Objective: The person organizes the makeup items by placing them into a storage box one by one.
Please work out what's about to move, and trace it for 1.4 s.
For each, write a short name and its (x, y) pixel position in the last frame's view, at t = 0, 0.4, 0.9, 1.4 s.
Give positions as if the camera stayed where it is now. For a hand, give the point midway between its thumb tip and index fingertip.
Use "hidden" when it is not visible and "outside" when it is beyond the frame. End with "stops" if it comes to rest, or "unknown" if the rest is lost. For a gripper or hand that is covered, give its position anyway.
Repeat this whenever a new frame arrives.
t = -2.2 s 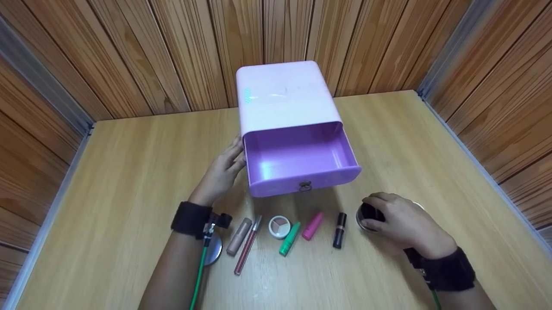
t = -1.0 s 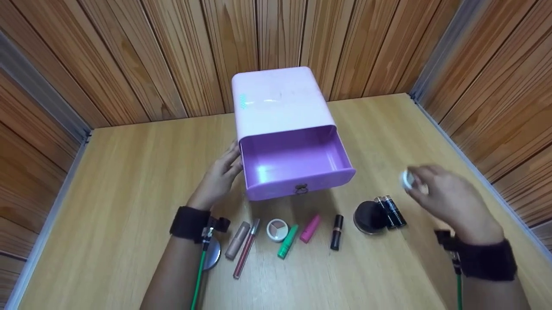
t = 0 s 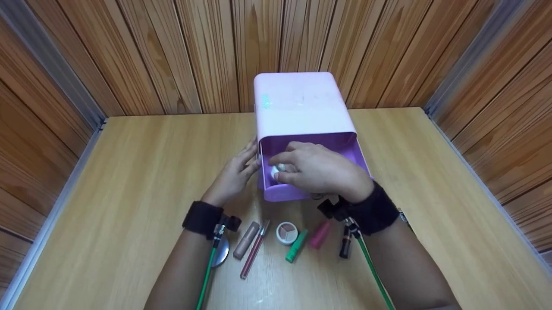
right hand: (276, 173) (276, 176) (280, 169) (378, 136)

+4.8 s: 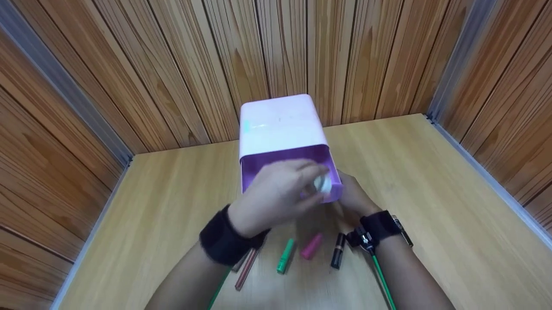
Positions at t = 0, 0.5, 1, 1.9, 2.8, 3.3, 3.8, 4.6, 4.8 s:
purple drawer with ring pull: (290, 179) (290, 179) (290, 179) (290, 179) (289, 180) (288, 176) (288, 168) (286, 158) (286, 157)
white round eyeshadow compact: (323, 183) (311, 169) (313, 176) (314, 181) (314, 181) (314, 181) (314, 181) hidden hidden
left hand: (331, 187) (323, 172) (326, 179) (274, 157) (295, 210) (295, 195) (292, 172) (288, 159) (288, 158)

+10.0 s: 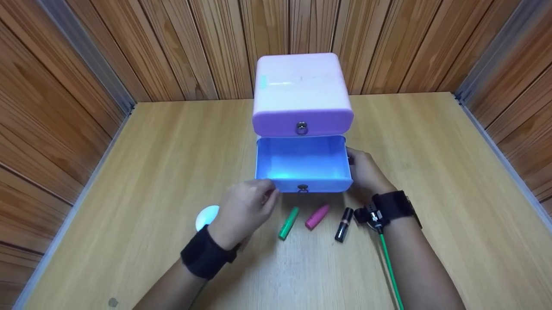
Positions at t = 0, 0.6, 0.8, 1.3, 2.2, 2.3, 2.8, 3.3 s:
red lip gloss with silver cap: hidden (254, 220) (255, 221) (260, 226) (271, 201) (270, 192) (270, 159) (272, 154)
left hand: (281, 195) (261, 214) (258, 221) (260, 227) (275, 204) (275, 195) (278, 164) (281, 157)

